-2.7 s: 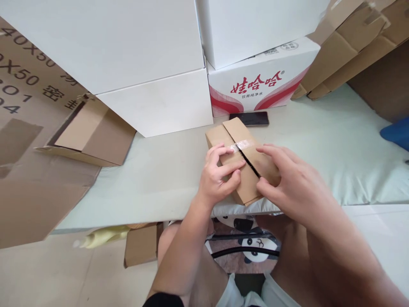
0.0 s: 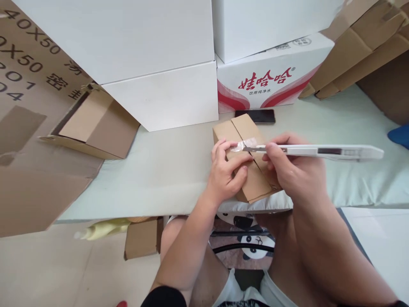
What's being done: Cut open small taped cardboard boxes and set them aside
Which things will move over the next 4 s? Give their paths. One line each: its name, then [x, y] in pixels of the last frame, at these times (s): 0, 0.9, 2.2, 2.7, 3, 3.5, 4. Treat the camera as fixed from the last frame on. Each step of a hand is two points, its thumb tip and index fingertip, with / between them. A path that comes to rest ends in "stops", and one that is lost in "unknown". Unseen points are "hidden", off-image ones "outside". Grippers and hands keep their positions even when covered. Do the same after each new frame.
small brown cardboard box: [248, 158] [246, 159] [245, 158] [246, 158] [241, 162] [234, 170] [218, 169]
white utility knife: [320, 152] [282, 161] [299, 170] [290, 185] [303, 178] [323, 185] [294, 152]
left hand: [244, 166]/[252, 159] [245, 166]/[252, 159] [218, 151]/[208, 132] [233, 145]/[222, 127] [221, 146]/[208, 128] [195, 149]/[180, 142] [167, 152]/[166, 149]
right hand: [266, 141]/[266, 150] [255, 152]/[249, 146] [260, 160]/[255, 155] [250, 175]/[246, 165] [269, 161]/[265, 154] [287, 166]/[294, 158] [268, 143]/[270, 143]

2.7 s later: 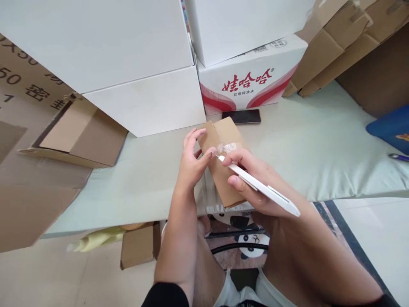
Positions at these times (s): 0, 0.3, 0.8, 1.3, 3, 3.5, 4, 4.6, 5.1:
small brown cardboard box: [225, 160] [221, 165] [212, 174] [202, 172] [200, 161] [199, 158] [210, 145] [226, 138] [225, 141]
white utility knife: [261, 186] [273, 178] [287, 185] [272, 151] [287, 155] [272, 151] [288, 152] [292, 151] [294, 150]
left hand: [215, 148]/[205, 131] [203, 149]/[192, 132] [177, 154]/[162, 148] [149, 159]/[149, 156] unknown
right hand: [223, 179]/[222, 168] [240, 164]/[240, 157] [256, 168]/[261, 159] [247, 144]/[251, 143] [257, 154]/[263, 145] [246, 152]/[263, 142] [258, 142]/[274, 141] [264, 138]/[279, 141] [268, 139]/[281, 141]

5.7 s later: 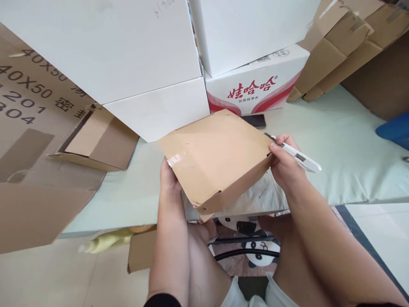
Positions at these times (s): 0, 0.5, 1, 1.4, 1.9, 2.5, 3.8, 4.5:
small brown cardboard box: [216, 162] [216, 154] [214, 157] [209, 146] [221, 127] [229, 149] [203, 102] [238, 122]
white utility knife: [296, 154] [273, 159] [272, 157] [288, 150] [293, 148] [290, 148] [246, 156] hidden
left hand: [176, 147]/[184, 151] [162, 149]/[181, 145] [181, 152]/[178, 148] [166, 151]/[168, 146] [182, 156]/[177, 144] [183, 160]/[183, 162] [165, 153]/[168, 146] [170, 160]/[179, 150]
right hand: [267, 145]/[278, 145] [258, 147]/[271, 146] [259, 149]/[268, 143] [265, 142]/[274, 135] [270, 142]/[276, 138] [271, 143]/[278, 137] [250, 155]/[247, 150] [268, 140]/[271, 131]

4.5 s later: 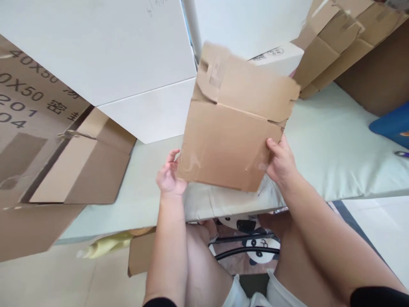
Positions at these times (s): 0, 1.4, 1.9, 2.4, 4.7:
small brown cardboard box: [235, 121] hidden hidden [315, 46] hidden
small brown cardboard box: [80, 169] [80, 169] [80, 169] [80, 169] [216, 186]
left hand: [168, 161]/[177, 151] [183, 154]/[188, 156] [187, 149]/[192, 154] [182, 148]/[186, 158] [189, 156]/[184, 139]

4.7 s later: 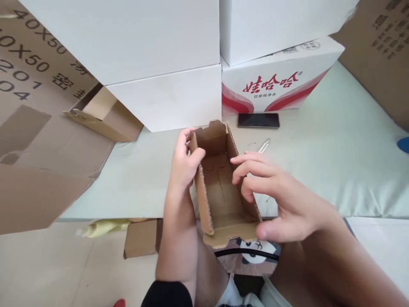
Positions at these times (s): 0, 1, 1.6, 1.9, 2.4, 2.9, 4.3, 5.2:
white utility knife: [263, 147] [263, 147] [263, 147] [263, 147] [263, 147] [263, 147] [294, 167] [341, 162]
small brown cardboard box: [224, 186] [221, 179] [218, 180] [215, 158] [228, 155] [222, 156] [229, 157] [229, 155]
left hand: [203, 151]/[198, 132] [219, 150]/[204, 133] [211, 151]/[198, 136] [173, 140]/[197, 136] [209, 153]/[207, 149] [214, 159]/[212, 142] [220, 160]/[218, 142] [219, 158]/[217, 143]
right hand: [248, 232]/[259, 208] [234, 211]/[218, 183] [232, 166]/[230, 169] [259, 149]/[243, 145] [241, 177]/[233, 171] [255, 152]/[247, 152] [263, 156]/[259, 156] [300, 139]/[296, 140]

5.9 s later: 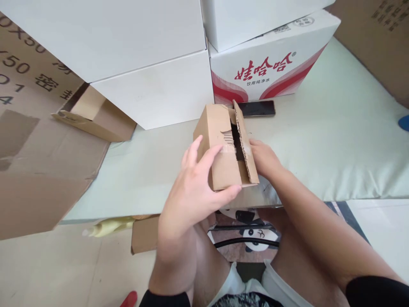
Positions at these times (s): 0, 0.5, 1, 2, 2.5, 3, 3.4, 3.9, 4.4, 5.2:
white utility knife: [262, 152] [243, 154] hidden hidden [247, 162] [247, 162] [247, 162] [247, 162] [247, 162] hidden
small brown cardboard box: [227, 147] [205, 131] [218, 166] [231, 176] [210, 132] [224, 142] [234, 125] [223, 129] [239, 126] [218, 126]
left hand: [239, 189]/[224, 148] [172, 138]/[180, 149] [158, 134]/[170, 148] unknown
right hand: [244, 154]/[237, 152] [246, 149]/[238, 140] [287, 171]/[247, 167] [283, 116]/[281, 117] [256, 144]/[251, 125] [254, 136]/[255, 131] [262, 133]/[260, 135] [252, 136]/[250, 125] [264, 133]/[262, 129] [259, 151]/[252, 147]

